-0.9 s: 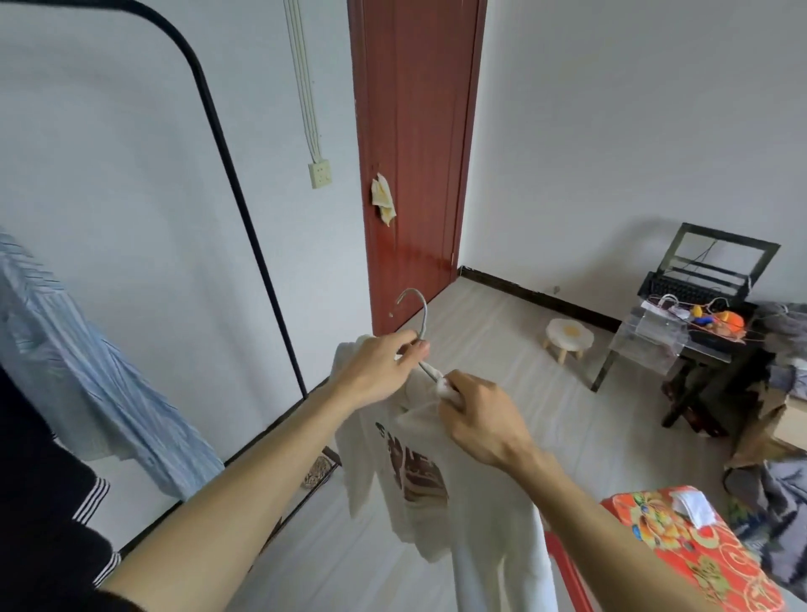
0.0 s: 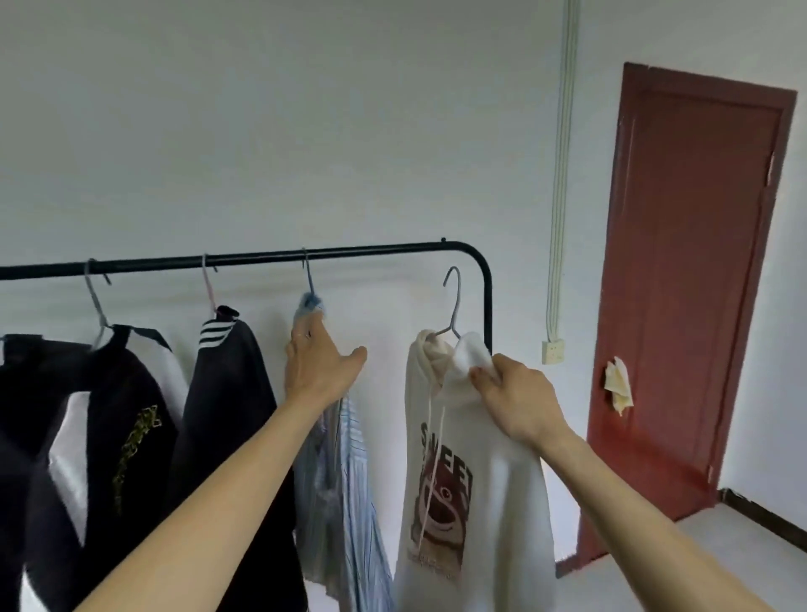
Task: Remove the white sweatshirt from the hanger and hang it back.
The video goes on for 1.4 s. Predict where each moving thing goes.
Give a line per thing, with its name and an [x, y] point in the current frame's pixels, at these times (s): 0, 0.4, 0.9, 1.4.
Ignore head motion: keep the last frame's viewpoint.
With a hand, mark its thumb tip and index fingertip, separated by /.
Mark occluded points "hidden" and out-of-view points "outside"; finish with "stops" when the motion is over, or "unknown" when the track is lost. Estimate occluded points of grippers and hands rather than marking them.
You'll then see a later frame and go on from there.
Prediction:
white printed sweatshirt on a hanger: [467, 486] [412, 385] [403, 408] [400, 409]
left hand: [363, 348]/[319, 308] [330, 365]/[316, 314] [321, 373]/[311, 321] [326, 370]/[306, 320]
right hand: [477, 364]/[498, 390] [423, 289]/[433, 305] [410, 345]/[419, 343] [418, 356]/[407, 348]

